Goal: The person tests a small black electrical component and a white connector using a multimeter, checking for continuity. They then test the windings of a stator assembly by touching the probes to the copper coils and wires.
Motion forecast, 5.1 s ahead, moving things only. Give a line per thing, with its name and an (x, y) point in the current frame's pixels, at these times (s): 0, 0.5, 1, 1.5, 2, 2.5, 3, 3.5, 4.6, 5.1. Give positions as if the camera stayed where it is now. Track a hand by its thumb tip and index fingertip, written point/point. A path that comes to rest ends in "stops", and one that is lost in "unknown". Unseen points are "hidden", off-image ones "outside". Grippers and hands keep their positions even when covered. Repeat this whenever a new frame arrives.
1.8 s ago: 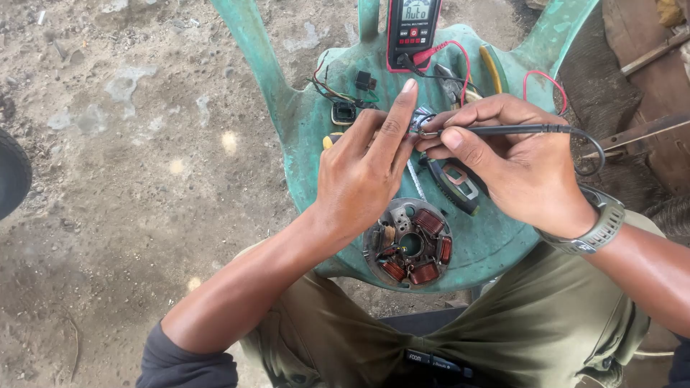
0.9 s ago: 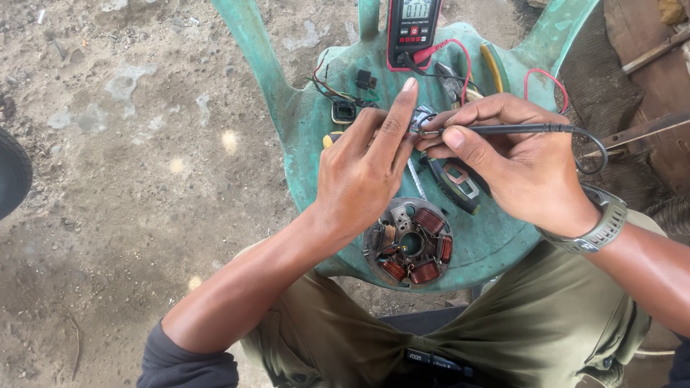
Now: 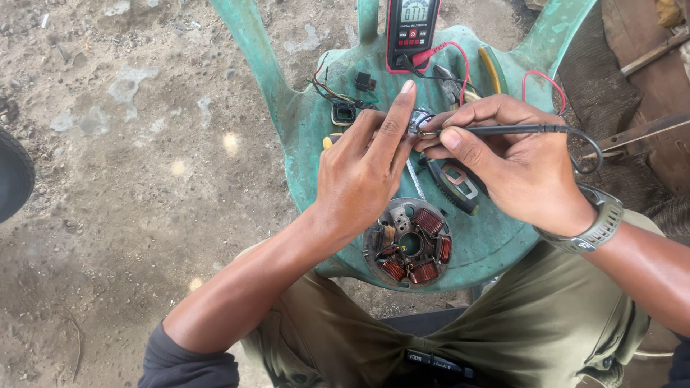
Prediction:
small black electrical component: (422, 121) (422, 122) (422, 123) (422, 122) (422, 124) (411, 131) (422, 121) (460, 89) (438, 99) (433, 99)
black multimeter probe: (497, 129) (498, 130) (498, 130) (499, 130) (497, 131) (526, 122) (487, 124) (534, 97) (524, 120) (518, 130)
red multimeter probe: hidden hidden hidden hidden hidden (416, 150) (409, 150) (370, 121) (354, 139) (351, 133)
left hand: (404, 129)/(409, 91) (403, 128)/(409, 91) (405, 128)/(411, 92) (404, 130)/(410, 93) (406, 130)/(410, 93) (436, 159)/(426, 87) (416, 160)/(383, 111) (397, 123)/(403, 90) (404, 131)/(388, 91) (379, 129)/(390, 94)
right hand: (450, 135)/(453, 126) (450, 136)/(453, 128) (450, 134)/(454, 128) (451, 135)/(454, 127) (449, 137)/(453, 128) (488, 100)/(445, 77) (439, 130)/(411, 114) (472, 97)/(464, 66) (447, 117)/(444, 76) (453, 120)/(442, 79)

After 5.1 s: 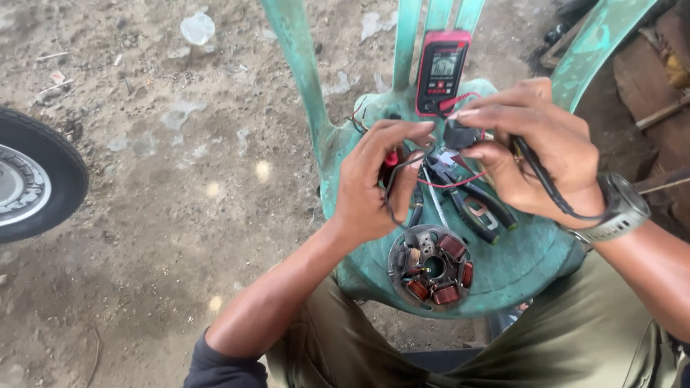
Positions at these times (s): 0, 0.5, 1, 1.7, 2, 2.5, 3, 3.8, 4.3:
small black electrical component: (460, 135) (449, 141) (448, 142) (445, 141) (465, 139) (449, 154) (452, 148) (517, 94) (497, 94)
black multimeter probe: (530, 162) (516, 167) (514, 169) (522, 180) (533, 168) (519, 173) (521, 170) (597, 117) (538, 108)
red multimeter probe: (391, 158) (390, 162) (387, 170) (382, 170) (384, 166) (396, 169) (394, 166) (395, 168) (375, 142)
left hand: (414, 157)/(426, 130) (435, 162)/(421, 146) (428, 161)/(421, 154) (427, 158)/(422, 146) (406, 154)/(429, 137) (445, 168)/(434, 144) (441, 167)/(433, 142) (440, 167)/(426, 111) (387, 138)/(398, 118)
right hand: (477, 152)/(468, 120) (455, 154)/(454, 128) (456, 155)/(454, 127) (444, 165)/(454, 127) (471, 149)/(477, 134) (459, 157)/(468, 146) (453, 163)/(466, 137) (515, 107)/(529, 78) (501, 99)/(501, 85)

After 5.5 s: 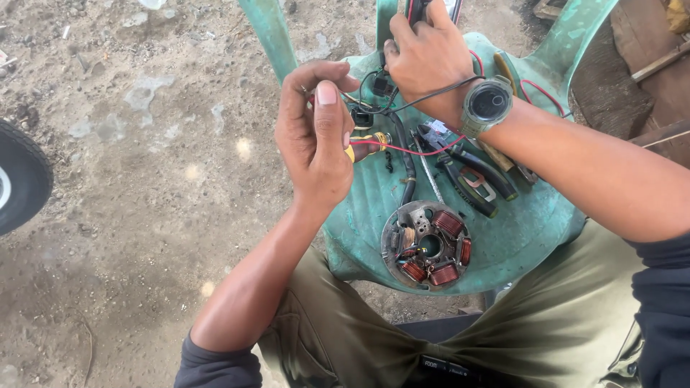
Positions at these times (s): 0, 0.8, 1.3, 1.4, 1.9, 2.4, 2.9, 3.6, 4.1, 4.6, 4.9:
small black electrical component: hidden hidden (402, 76) (413, 72) (469, 107) (467, 97) (449, 90) hidden hidden hidden hidden
white-wrapped coil connector: (362, 119) (362, 119) (362, 119) (362, 119) (362, 119) (362, 119) (362, 119) (363, 116) (357, 113) (393, 87) (428, 104)
black multimeter probe: hidden (410, 107) (434, 99) (448, 99) (545, 126) (535, 104) (463, 103) (387, 117) (381, 110) (465, 88) (494, 110)
red multimeter probe: (313, 99) (316, 95) (323, 93) (334, 94) (402, 129) (413, 119) (375, 98) (326, 128) (328, 121) (352, 108) (393, 121)
left hand: (323, 89)/(345, 75) (327, 86)/(344, 71) (332, 93)/(355, 75) (332, 98)/(366, 77) (415, 121)/(431, 100) (416, 129)/(417, 105) (375, 109)/(379, 87) (319, 120)/(334, 109) (327, 105)/(330, 84) (358, 107)/(373, 81) (425, 105)/(428, 88)
right hand: (395, 46)/(403, 54) (412, 82)/(380, 85) (405, 77)/(404, 66) (414, 77)/(419, 57) (473, 119)/(466, 94) (472, 102)/(459, 80) (447, 92)/(450, 78) (366, 118)/(359, 102) (359, 131)/(353, 102) (398, 108)/(398, 72) (428, 121)/(440, 87)

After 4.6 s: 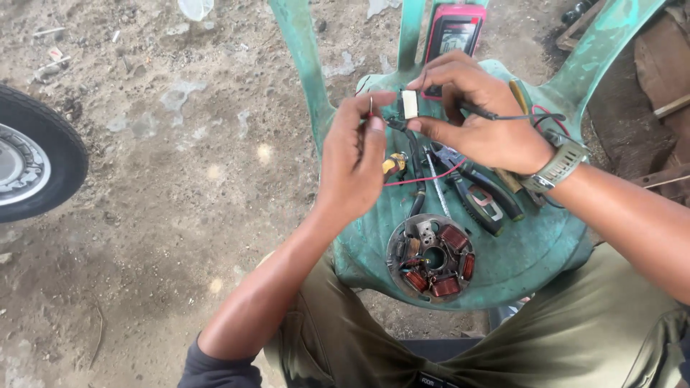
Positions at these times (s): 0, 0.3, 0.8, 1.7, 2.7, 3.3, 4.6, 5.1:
white-wrapped coil connector: (409, 105) (440, 122) (466, 141) (467, 143) (467, 159) (465, 166) (468, 158) (467, 158)
black multimeter probe: (477, 110) (502, 132) (523, 152) (534, 154) stops
red multimeter probe: (370, 121) (406, 135) (415, 140) (434, 151) (435, 158) (433, 161) (425, 162) (424, 162)
left hand: (375, 120)/(391, 98) (437, 122)/(442, 108) (457, 135)/(463, 121) (457, 154)/(474, 127) (456, 166)/(474, 140) (451, 174)/(476, 147) (453, 171)/(463, 118) (453, 171)/(467, 122)
right hand: (412, 124)/(414, 91) (440, 138)/(452, 107) (462, 160)/(471, 120) (479, 156)/(478, 122) (482, 169)/(465, 142) (485, 171)/(465, 149) (487, 167)/(471, 143) (485, 166)/(471, 144)

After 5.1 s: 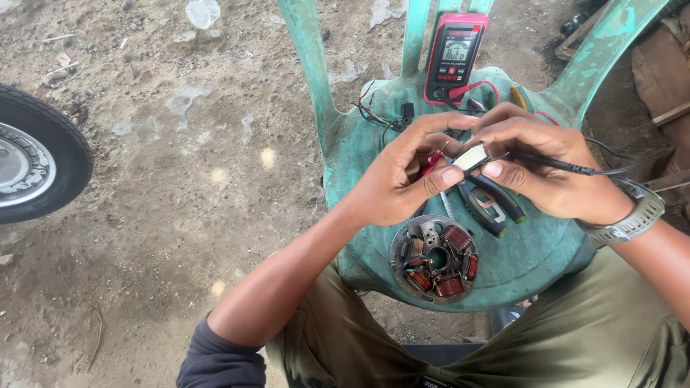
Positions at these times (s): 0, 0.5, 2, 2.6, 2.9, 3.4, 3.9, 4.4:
white-wrapped coil connector: (472, 160) (450, 134) (469, 149) (488, 129) (484, 135) (477, 145) (479, 143) (479, 151)
black multimeter probe: (539, 161) hidden (522, 168) (549, 144) (551, 150) (546, 157) (543, 154) (549, 178)
red multimeter probe: (430, 164) (414, 144) (426, 152) (443, 140) (446, 143) (441, 159) (458, 146) (437, 178)
left hand: (459, 172)/(472, 124) (442, 153)/(452, 109) (470, 174)/(446, 101) (447, 144)/(463, 123) (453, 149)/(456, 128) (460, 155)/(455, 137) (458, 153)/(453, 141) (456, 156)/(450, 159)
right hand: (489, 168)/(475, 147) (676, 118)/(638, 149) (464, 166)/(466, 128) (483, 153)/(480, 109) (482, 164)/(482, 117) (473, 174)/(474, 128) (472, 163)/(471, 127) (492, 152)/(470, 138)

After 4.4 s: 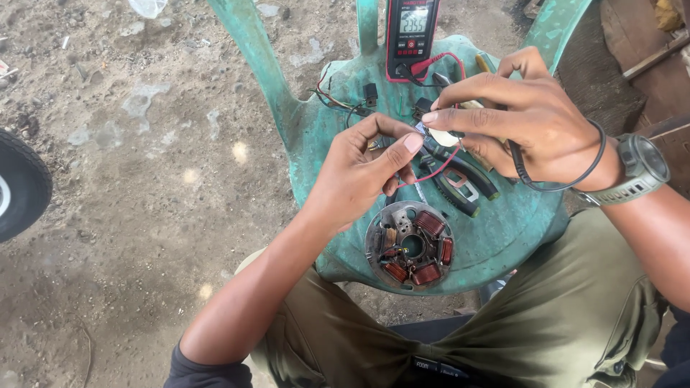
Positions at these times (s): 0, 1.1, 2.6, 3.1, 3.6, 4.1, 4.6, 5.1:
white-wrapped coil connector: (442, 134) (437, 139) (388, 93) (396, 95) (397, 95) (408, 101) (414, 109) (419, 113)
black multimeter probe: (516, 157) (508, 163) (516, 74) (537, 70) (495, 107) (484, 124) (485, 127) (479, 129)
red multimeter probe: (401, 167) (404, 173) (375, 143) (383, 154) hidden hidden hidden (403, 156)
left hand: (418, 142)/(414, 145) (415, 134)/(437, 155) (375, 107)/(384, 80) (387, 112)/(394, 77) (386, 112)/(395, 77) (395, 118)/(405, 85) (402, 123)/(413, 94) (405, 125)/(420, 98)
right hand: (456, 134)/(432, 122) (455, 134)/(427, 121) (497, 97)/(472, 82) (535, 89)/(517, 51) (499, 101)/(479, 87) (466, 133)/(475, 109) (465, 135)/(472, 118) (465, 137)/(470, 121)

